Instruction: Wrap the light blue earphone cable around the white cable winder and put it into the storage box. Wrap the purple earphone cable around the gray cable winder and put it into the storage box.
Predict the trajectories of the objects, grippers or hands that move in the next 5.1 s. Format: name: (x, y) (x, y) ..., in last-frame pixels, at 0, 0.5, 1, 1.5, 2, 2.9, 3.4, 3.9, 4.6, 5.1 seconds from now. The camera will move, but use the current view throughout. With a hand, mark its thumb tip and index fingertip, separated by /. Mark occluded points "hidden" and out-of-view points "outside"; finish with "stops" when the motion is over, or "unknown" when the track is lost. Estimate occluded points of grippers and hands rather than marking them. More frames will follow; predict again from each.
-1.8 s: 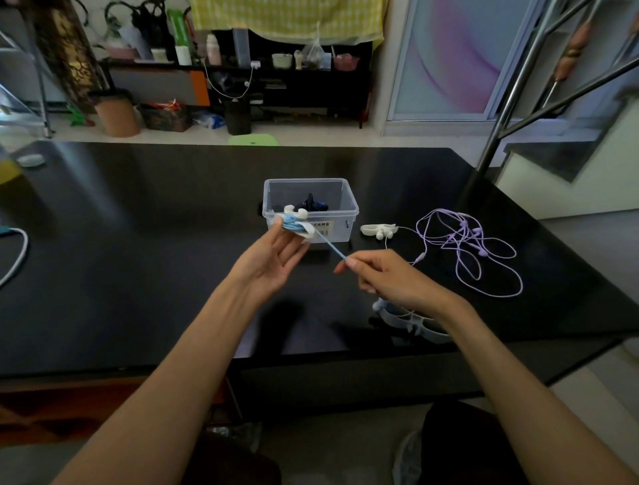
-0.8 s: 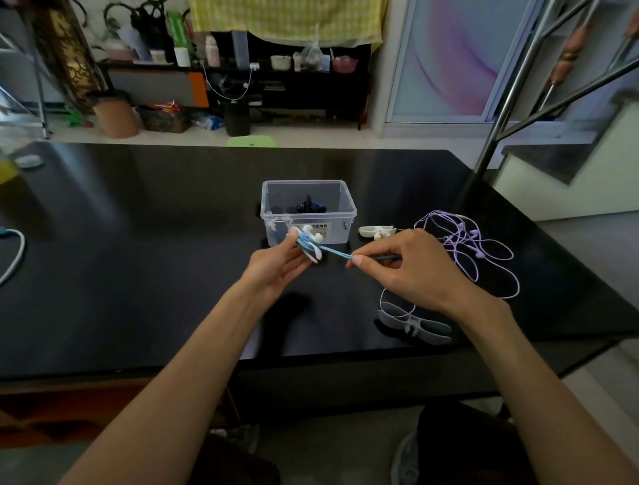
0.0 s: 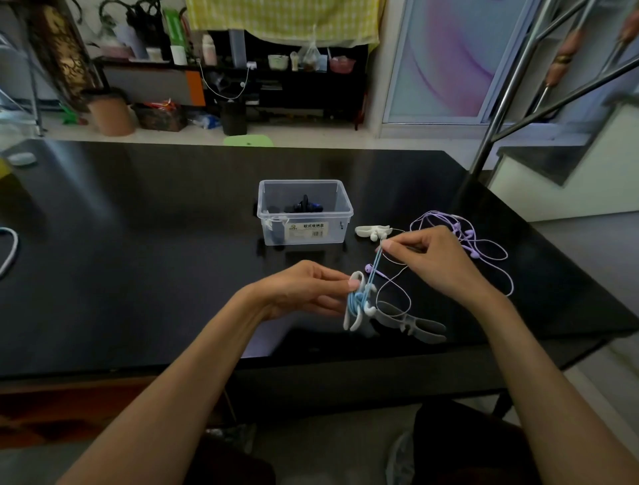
white cable winder: (357, 303) (364, 276) (339, 245) (336, 266) (360, 309) (343, 237) (341, 229) (306, 199) (305, 217) hidden
light blue earphones: (358, 299) (363, 271) (337, 242) (341, 269) (359, 306) (345, 239) (346, 233) (308, 197) (309, 216) hidden
left hand: (359, 286)/(368, 291) (359, 258)/(375, 272) (329, 231)/(345, 237) (337, 257)/(339, 251) (359, 292)/(375, 292) (334, 232)/(341, 227) (336, 239)/(338, 230) (305, 193)/(292, 182) (303, 211)/(293, 195) (338, 222)/(332, 225)
right hand: (382, 243)/(376, 242) (374, 230)/(372, 236) (366, 246)/(374, 274) (342, 280)/(342, 296) (372, 291)/(378, 288) (358, 245)/(354, 238) (354, 228)/(354, 225) (309, 195)/(320, 190) (309, 214)/(321, 202) (371, 230)/(369, 233)

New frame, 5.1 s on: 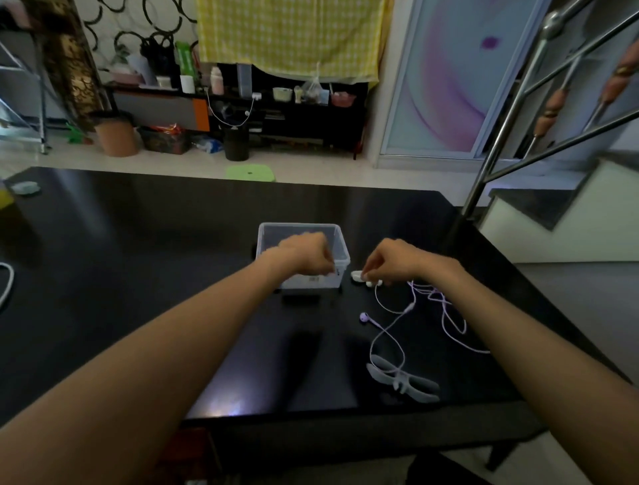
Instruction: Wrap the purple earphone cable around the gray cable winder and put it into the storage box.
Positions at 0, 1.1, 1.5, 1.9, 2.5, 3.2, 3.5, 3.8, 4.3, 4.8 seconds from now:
gray cable winder: (402, 381) (359, 314) (381, 326) (394, 325) (388, 315) (373, 319) stops
purple earphones: (407, 310) (409, 302) (400, 308) (406, 302) (412, 293) (398, 309) (402, 310) (394, 316) (404, 289) (425, 302)
purple earphones: (447, 312) (447, 312) (447, 312) (447, 312) (447, 312) (447, 312) (447, 312) (447, 312) (467, 295) (461, 283)
left hand: (334, 269)/(328, 270) (334, 318)/(327, 308) (369, 316)/(358, 304) (385, 324)/(383, 315) (355, 282)/(355, 271) (334, 276)/(339, 263) (347, 299)/(356, 287) (348, 307)/(347, 297) (378, 274)/(386, 264) (419, 283)/(407, 273)
right hand: (366, 279)/(364, 281) (434, 294)/(429, 292) (400, 339)/(397, 340) (397, 328)/(393, 329) (423, 288)/(411, 285) (454, 317)/(440, 319) (454, 326)/(447, 327) (443, 341)/(436, 328) (467, 301)/(462, 302) (431, 277)/(445, 284)

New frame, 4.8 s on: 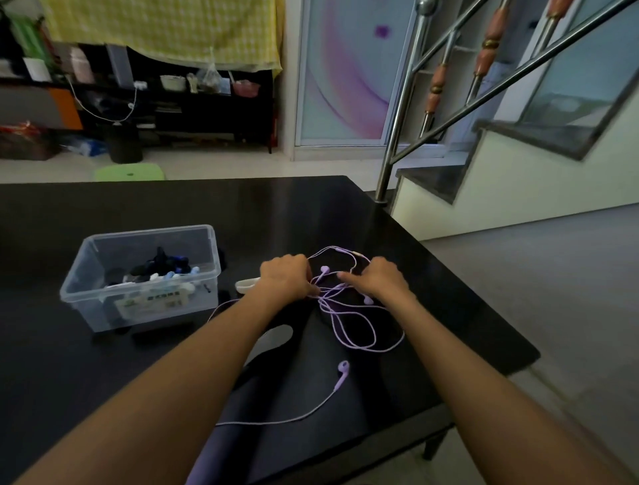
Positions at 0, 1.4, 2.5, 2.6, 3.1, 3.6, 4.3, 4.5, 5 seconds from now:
purple earphones: (334, 305) (318, 321) (307, 354) (307, 361) (273, 270) (216, 287) (294, 334) (310, 322) (217, 222)
purple earphones: (354, 285) (366, 317) (340, 308) (339, 308) (337, 262) (341, 307) (353, 302) (353, 303) (377, 293)
left hand: (323, 286)/(309, 275) (337, 268)/(310, 227) (295, 328)/(293, 331) (295, 326)/(296, 326) (185, 196)/(206, 192) (127, 71)/(143, 89) (353, 314)/(325, 311) (345, 280)/(335, 298) (162, 77)/(196, 69)
right hand: (337, 275)/(354, 280) (375, 232)/(364, 229) (303, 310)/(302, 313) (294, 303)/(296, 323) (376, 213)/(363, 218) (417, 270)/(410, 281) (383, 241)/(368, 249) (391, 231)/(374, 242) (475, 234)/(460, 228)

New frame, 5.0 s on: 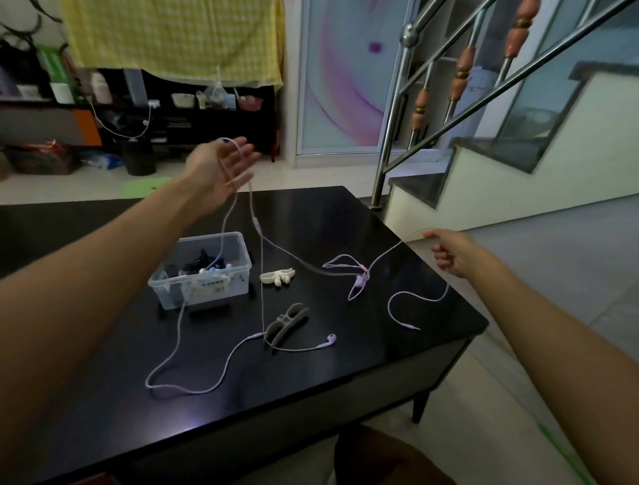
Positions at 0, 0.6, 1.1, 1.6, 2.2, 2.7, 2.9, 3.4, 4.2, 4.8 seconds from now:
gray cable winder: (287, 325) (287, 325) (287, 325) (287, 325) (287, 325) (271, 341) (283, 330) (311, 307) (266, 282) (240, 303)
purple earphones: (258, 232) (307, 313) (306, 311) (282, 319) (253, 327) (236, 342) (244, 336) (240, 332) (235, 353) (234, 352)
purple earphones: (363, 279) (369, 274) (363, 273) (385, 280) (361, 258) (311, 291) stops
left hand: (226, 145)/(247, 141) (344, 299)/(331, 282) (322, 279)/(313, 278) (308, 289)/(296, 273) (278, 277)/(292, 279) (223, 292)/(223, 280) (237, 358)/(245, 347) (225, 311)/(227, 317) (252, 304)/(260, 297) (236, 282)/(256, 298)
right hand: (431, 236)/(421, 232) (377, 262)/(376, 267) (371, 290)/(373, 287) (401, 264)/(398, 267) (375, 281)/(384, 255) (268, 349)/(263, 344) (272, 352)/(269, 337) (302, 325)/(302, 317) (278, 303)/(292, 286) (275, 285)/(257, 304)

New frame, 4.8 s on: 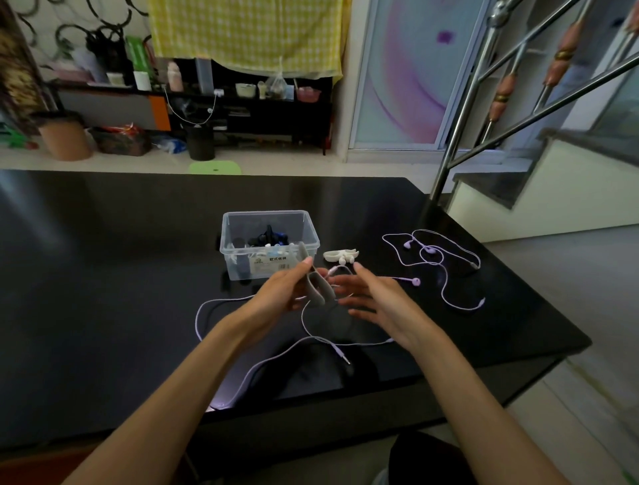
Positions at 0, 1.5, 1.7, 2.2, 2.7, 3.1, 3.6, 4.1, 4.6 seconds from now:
gray cable winder: (315, 279) (308, 278) (314, 280) (340, 291) (355, 294) (357, 295) (358, 292) (336, 275) (304, 270)
purple earphones: (305, 330) (354, 314) (353, 318) (347, 336) (346, 341) (347, 342) (348, 339) (329, 332) (322, 320)
left hand: (311, 256)/(331, 276) (311, 265)/(325, 273) (313, 263)/(330, 282) (340, 295)/(347, 294) (352, 294)/(358, 287) (356, 298)/(354, 279) (358, 291)/(361, 283) (336, 275)/(342, 269) (309, 266)/(312, 269)
right hand: (351, 265)/(330, 283) (406, 232)/(403, 232) (396, 238)/(391, 236) (353, 273)/(343, 281) (360, 288)/(351, 286) (358, 287)/(346, 283) (358, 290)/(350, 299) (347, 289)/(338, 299) (344, 294)/(334, 299)

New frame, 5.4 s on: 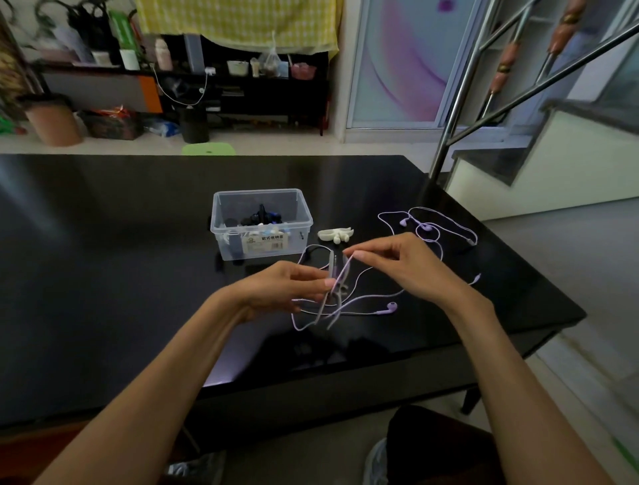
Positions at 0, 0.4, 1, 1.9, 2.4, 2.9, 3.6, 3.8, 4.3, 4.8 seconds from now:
gray cable winder: (334, 287) (322, 285) (333, 291) (297, 241) (321, 288) (337, 296) (300, 240) (290, 242) (325, 304) (324, 252)
purple earphones: (339, 297) (332, 297) (341, 300) (312, 299) (340, 303) (345, 298) (318, 293) (318, 294) (348, 303) (346, 304)
left hand: (337, 282)/(346, 283) (325, 278)/(332, 281) (333, 284)/(342, 290) (298, 243)/(305, 242) (323, 282)/(332, 281) (332, 291)/(349, 290) (296, 233)/(305, 234) (292, 238)/(295, 239) (326, 299)/(338, 298) (317, 256)/(328, 246)
right hand: (354, 257)/(341, 248) (356, 262)/(350, 257) (371, 244)/(361, 235) (318, 275)/(307, 281) (343, 281)/(339, 273) (358, 269)/(349, 272) (324, 261)/(313, 261) (318, 270)/(306, 266) (347, 270)/(338, 263) (339, 262)/(326, 265)

